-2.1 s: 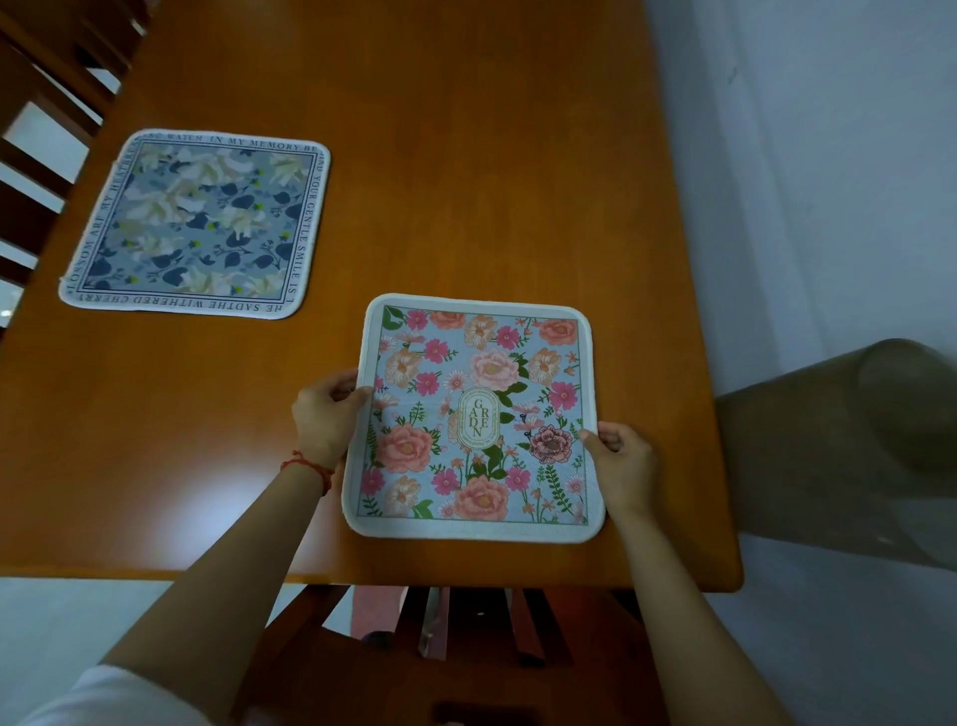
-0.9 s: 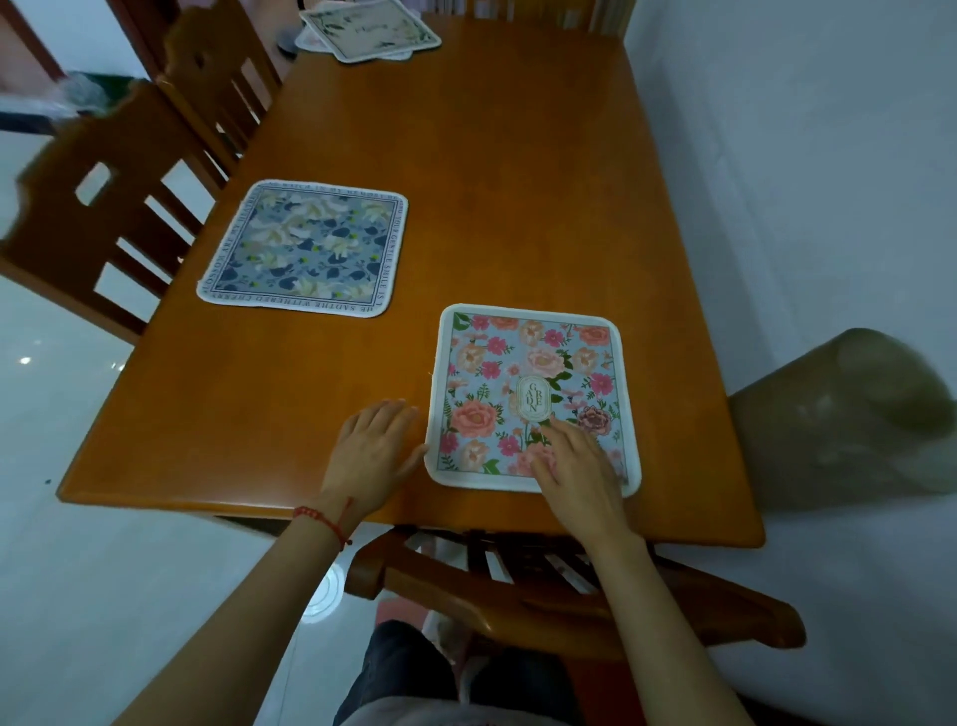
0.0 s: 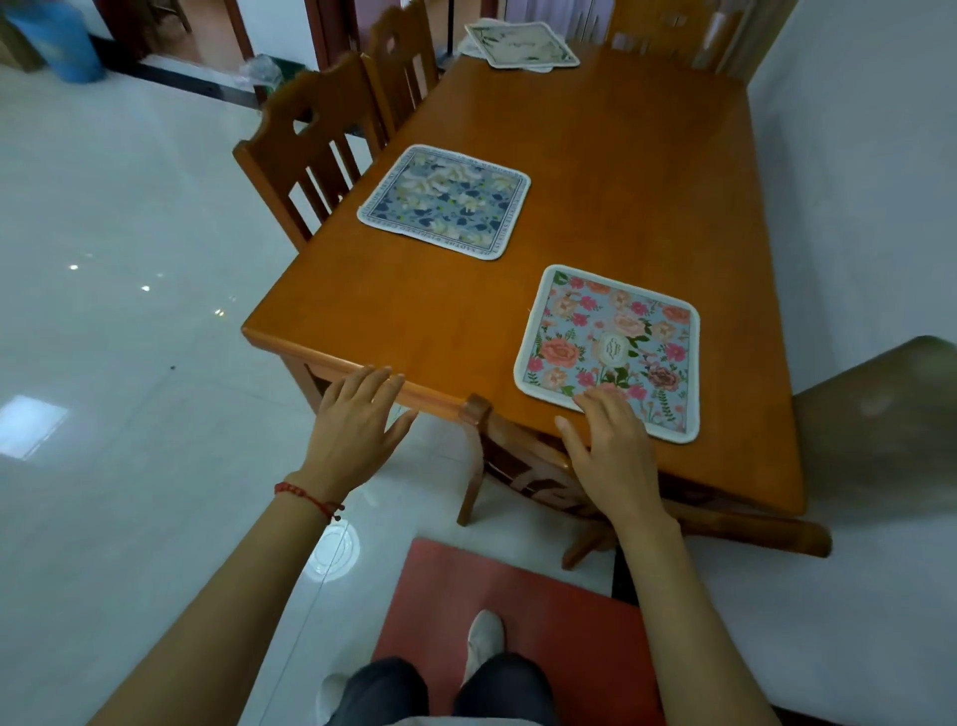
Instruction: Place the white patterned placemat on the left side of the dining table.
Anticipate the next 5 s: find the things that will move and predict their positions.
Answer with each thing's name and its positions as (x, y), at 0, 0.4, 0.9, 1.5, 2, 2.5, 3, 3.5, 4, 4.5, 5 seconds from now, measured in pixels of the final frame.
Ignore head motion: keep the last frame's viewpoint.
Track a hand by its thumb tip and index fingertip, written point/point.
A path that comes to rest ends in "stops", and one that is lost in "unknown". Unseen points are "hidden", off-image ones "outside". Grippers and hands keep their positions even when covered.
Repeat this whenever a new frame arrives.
left hand: (415, 420)/(393, 400) (228, 479)/(223, 470) outside outside outside outside (75, 102)/(88, 131) (143, 44)/(155, 71) (216, 13)/(222, 39) outside/(294, 1) outside
right hand: (562, 417)/(575, 402) (387, 479)/(415, 456) (103, 480)/(143, 455) outside/(32, 351) outside (12, 160)/(61, 187) (137, 100)/(169, 130) (192, 45)/(218, 79) (255, 12)/(275, 43) outside/(339, 0) outside

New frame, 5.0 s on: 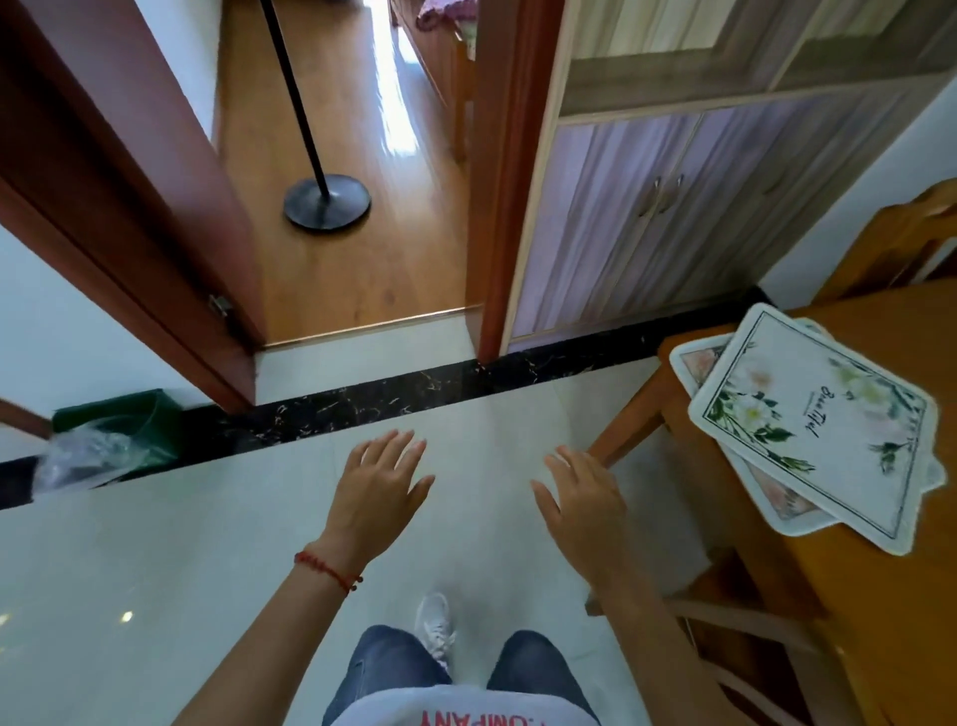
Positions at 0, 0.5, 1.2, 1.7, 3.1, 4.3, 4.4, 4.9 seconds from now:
white floral "Beautiful" placemat: (816, 418) (816, 418) (816, 418) (816, 418) (804, 404) (803, 404) (808, 399) (803, 346)
left hand: (434, 459)/(415, 456) (499, 333)/(481, 342) (641, 266)/(627, 270) (736, 262)/(717, 276) (830, 340)/(853, 346) (836, 341)/(848, 347) (838, 338)/(849, 343) (793, 280)/(809, 280)
right hand: (537, 464)/(544, 468) (589, 343)/(589, 364) (710, 304)/(707, 328) (749, 347)/(752, 370) (798, 440)/(801, 466) (803, 457)/(806, 468) (813, 453)/(819, 460) (846, 403)/(855, 409)

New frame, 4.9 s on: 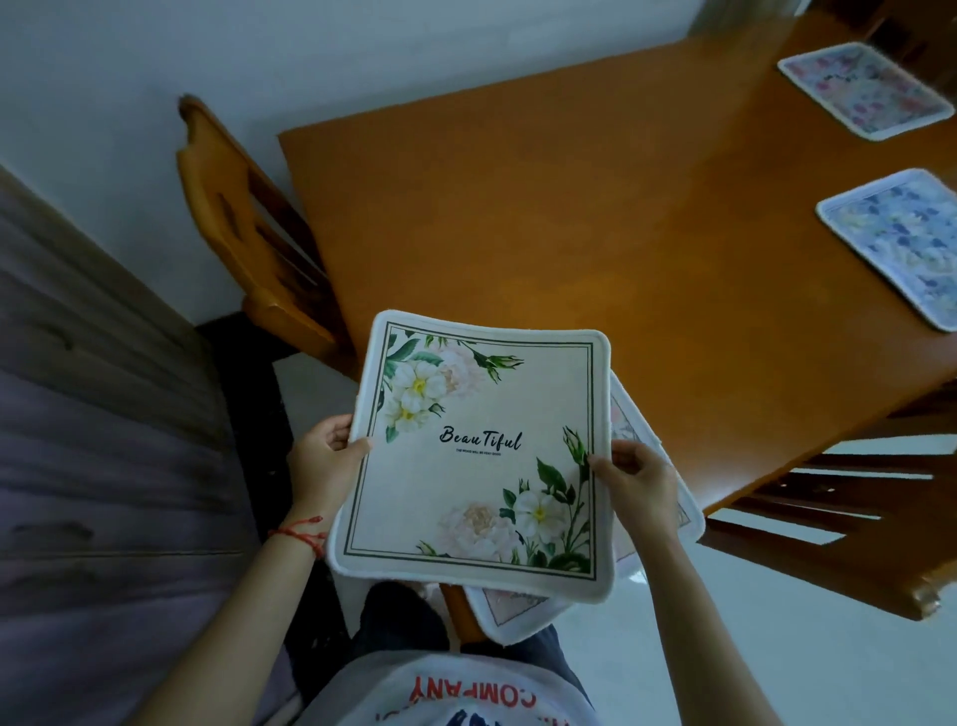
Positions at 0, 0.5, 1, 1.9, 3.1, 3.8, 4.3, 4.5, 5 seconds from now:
white floral "Beautiful" placemat: (478, 452) (364, 496) (233, 465) (195, 286) (300, 152) (341, 146) (381, 185) (395, 196) (407, 209)
left hand: (368, 444)/(365, 419) (232, 541)/(218, 515) (76, 512)/(63, 487) (48, 288)/(29, 257) (232, 108)/(233, 83) (321, 98)/(332, 84) (358, 139)/(369, 131) (372, 149)/(383, 142) (383, 157)/(393, 151)
right hand: (592, 454)/(596, 444) (481, 449)/(484, 444) (360, 407)/(363, 394) (325, 249)/(331, 238) (383, 175)/(397, 172) (377, 184)/(387, 177) (413, 220)/(425, 221) (427, 233)/(439, 236) (437, 255)/(448, 263)

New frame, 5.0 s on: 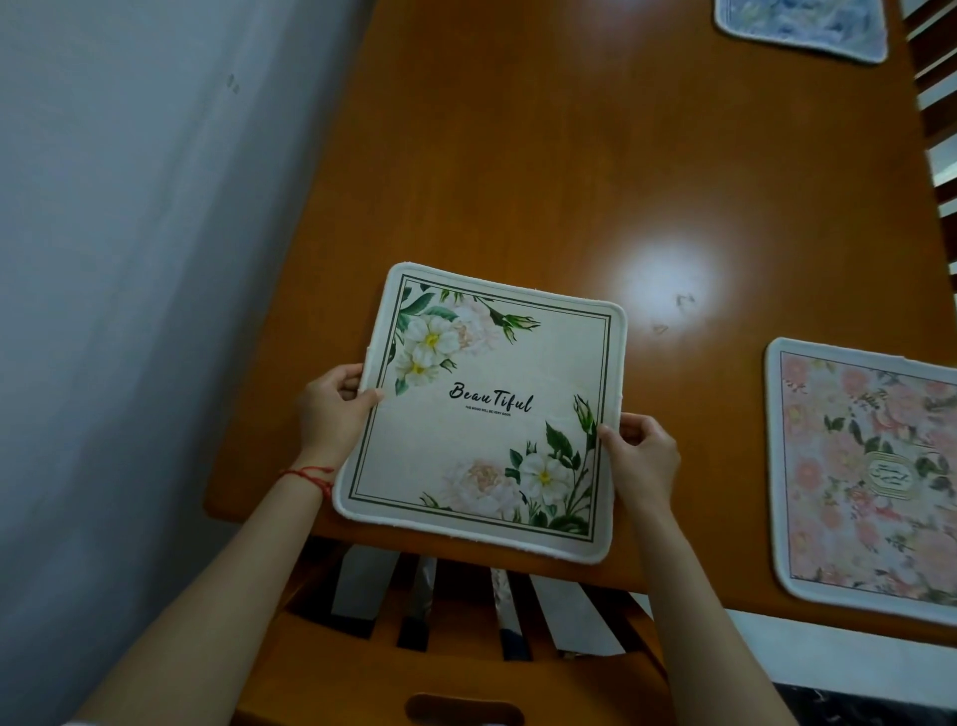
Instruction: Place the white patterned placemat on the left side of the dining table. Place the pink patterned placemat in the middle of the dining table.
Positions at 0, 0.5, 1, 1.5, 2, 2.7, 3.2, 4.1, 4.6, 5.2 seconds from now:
white floral "Beautiful" placemat: (487, 410) (492, 408) (495, 404) (497, 392) (496, 391) (508, 388) stops
left hand: (381, 388)/(370, 366) (389, 387)/(376, 363) (393, 384)/(381, 362) (398, 369)/(384, 347) (396, 372)/(381, 350) (446, 389)/(432, 357) (629, 489)/(625, 444) outside outside outside
right hand: (599, 422)/(610, 414) (604, 420)/(615, 411) (607, 417)/(620, 407) (610, 406)/(622, 398) (608, 404)/(620, 395) (622, 420)/(645, 403) (776, 572)/(806, 546) outside outside outside

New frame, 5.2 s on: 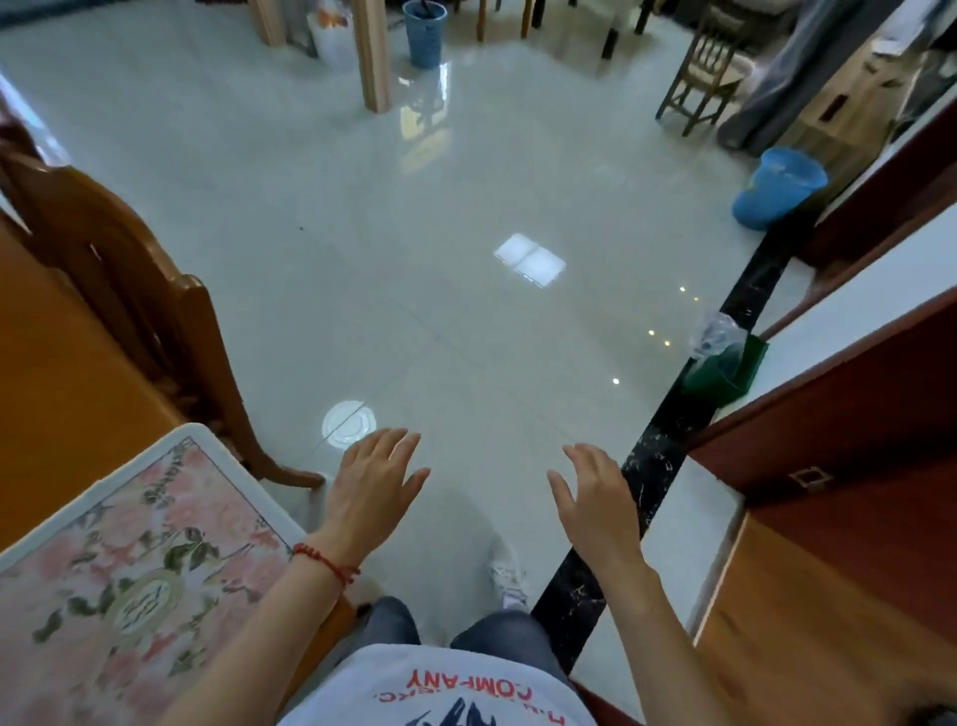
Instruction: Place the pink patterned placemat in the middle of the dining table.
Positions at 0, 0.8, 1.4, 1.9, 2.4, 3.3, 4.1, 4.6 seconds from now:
pink floral placemat: (142, 606) (142, 606) (142, 606) (142, 606) (142, 606) (143, 600) (96, 587) (18, 481)
left hand: (417, 487)/(409, 450) (290, 468)/(274, 497) (147, 605)/(133, 634) (105, 674)/(145, 704) (197, 657)/(185, 693) (201, 706)/outside (132, 704)/outside outside
right hand: (552, 476)/(566, 451) (402, 373)/(388, 345) (197, 438)/(164, 420) (86, 496)/(43, 498) (72, 504)/(39, 513) (65, 513)/(62, 519) (32, 476)/(18, 485) (6, 358)/outside

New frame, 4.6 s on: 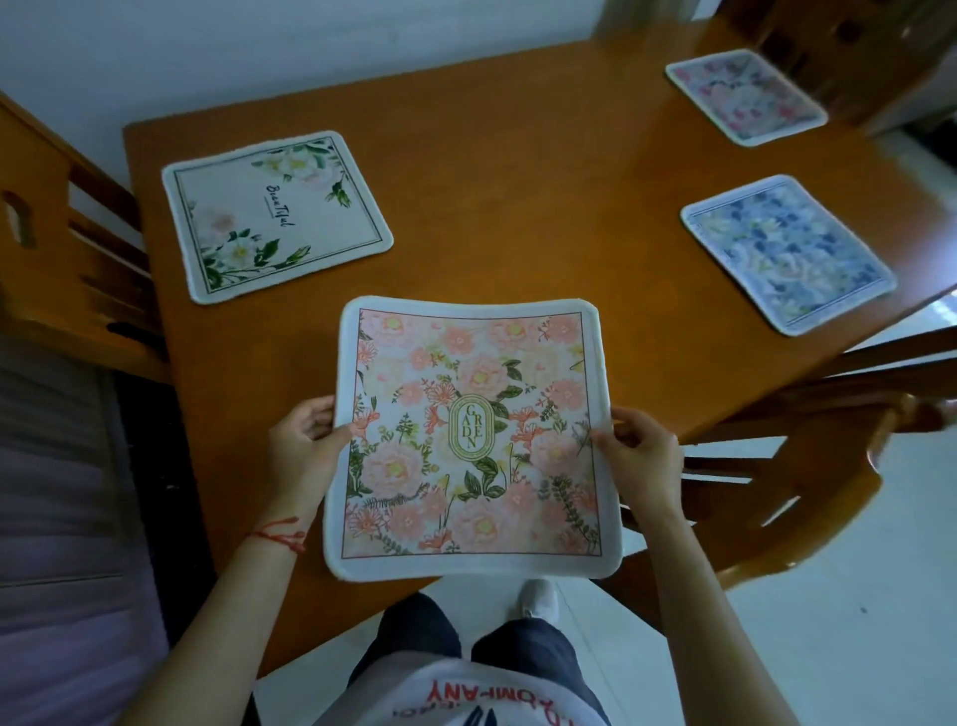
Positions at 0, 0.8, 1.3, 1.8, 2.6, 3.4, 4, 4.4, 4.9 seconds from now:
pink floral placemat: (471, 431) (621, 409) (617, 378) (612, 347) (597, 322) stops
left hand: (360, 424)/(348, 397) (512, 429)/(488, 403) (515, 397)/(495, 375) (529, 370)/(507, 355) (526, 342)/(506, 333) (522, 349)/(501, 345) stops
right hand: (596, 424)/(600, 404) (732, 376)/(727, 353) (720, 346)/(714, 328) (696, 310)/(691, 296) (669, 290)/(663, 283) stops

